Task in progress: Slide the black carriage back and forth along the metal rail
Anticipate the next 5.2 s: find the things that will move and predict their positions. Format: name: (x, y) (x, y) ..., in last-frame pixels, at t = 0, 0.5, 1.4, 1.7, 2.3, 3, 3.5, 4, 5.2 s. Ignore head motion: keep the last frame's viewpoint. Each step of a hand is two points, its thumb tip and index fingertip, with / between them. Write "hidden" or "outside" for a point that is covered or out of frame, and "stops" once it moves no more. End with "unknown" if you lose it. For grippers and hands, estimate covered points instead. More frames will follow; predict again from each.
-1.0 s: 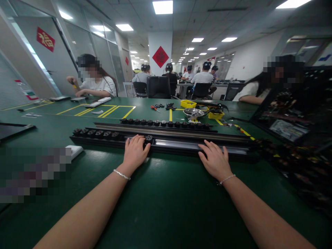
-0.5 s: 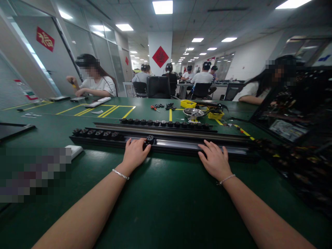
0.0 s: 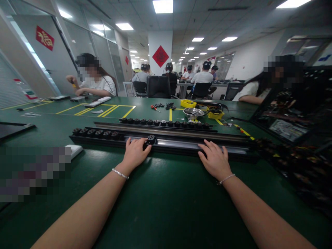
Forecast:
small black carriage: (151, 139) (153, 140) (156, 140) (156, 140) (159, 140) (160, 140) (160, 140) (160, 141) (162, 140)
left hand: (150, 145)/(148, 140) (150, 147)/(149, 141) (152, 148)/(152, 141) (153, 149)/(152, 141) (155, 150)/(155, 142) (155, 150)/(155, 141) (161, 151)/(156, 136) (158, 151)/(157, 138) (159, 149)/(159, 138)

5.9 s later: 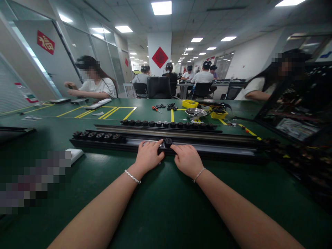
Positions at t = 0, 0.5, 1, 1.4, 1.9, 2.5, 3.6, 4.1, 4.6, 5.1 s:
small black carriage: (168, 142) (170, 143) (174, 143) (174, 144) (176, 144) (176, 144) (178, 145) (179, 145) (179, 145) (183, 145)
left hand: (163, 151)/(162, 141) (163, 152)/(162, 140) (162, 152)/(162, 143) (161, 153)/(164, 145) (178, 167)/(181, 161) (172, 165)/(171, 148) unknown
right hand: (177, 155)/(170, 148) (178, 155)/(172, 148) (183, 154)/(176, 149) (183, 154)/(177, 149) (183, 154)/(179, 150) (183, 154)/(178, 149) (188, 157)/(181, 149) (189, 157)/(182, 149) (190, 157)/(183, 149) (192, 157)/(186, 150)

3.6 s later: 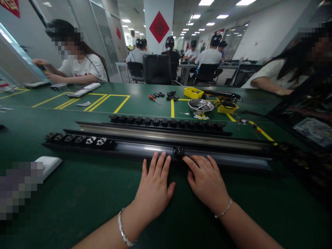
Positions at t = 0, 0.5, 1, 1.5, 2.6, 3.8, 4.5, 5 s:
small black carriage: (179, 152) (180, 152) (180, 153) (186, 153) (188, 153) (196, 155) (199, 154) (201, 155)
right hand: (191, 170)/(183, 159) (193, 170)/(184, 159) (193, 170)/(185, 159) (196, 169)/(188, 160) (202, 170)/(192, 159) (207, 169)/(199, 160) (211, 169)/(203, 160) (214, 168)/(205, 160)

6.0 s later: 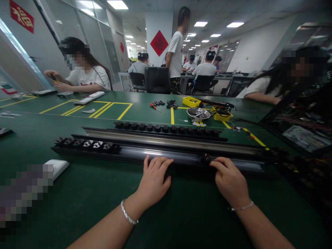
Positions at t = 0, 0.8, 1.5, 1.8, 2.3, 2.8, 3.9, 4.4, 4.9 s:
small black carriage: (206, 159) (212, 160) (217, 162) (219, 161) (223, 160) (230, 161) (237, 162) stops
right hand: (220, 169)/(210, 165) (210, 162)/(210, 150) (214, 161)/(211, 154) (213, 159)/(219, 148) (219, 160)/(223, 149) (225, 160)/(229, 150) (232, 161)/(236, 151) (233, 162)/(237, 152) (235, 162)/(240, 152)

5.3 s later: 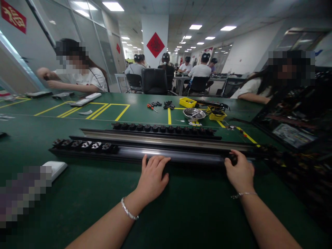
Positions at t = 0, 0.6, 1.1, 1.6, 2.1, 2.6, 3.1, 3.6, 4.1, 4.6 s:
small black carriage: (233, 158) (238, 159) (241, 159) (243, 160) (245, 160) (250, 160) (255, 162) (260, 163) (265, 164) (269, 164)
right hand: (228, 158)/(230, 150) (233, 159)/(236, 152) (235, 159)/(238, 152) (236, 159)/(240, 153) (238, 159)/(242, 153) (242, 160)/(248, 153) (245, 160)/(254, 155) (248, 160)/(259, 157) (254, 160)/(261, 158) (257, 161)/(266, 159)

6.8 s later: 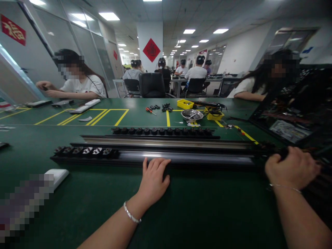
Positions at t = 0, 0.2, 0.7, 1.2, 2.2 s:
left hand: (165, 175)/(171, 161) (166, 174)/(171, 161) (134, 152)/(128, 141) (121, 152)/(119, 146) (120, 152)/(120, 146)

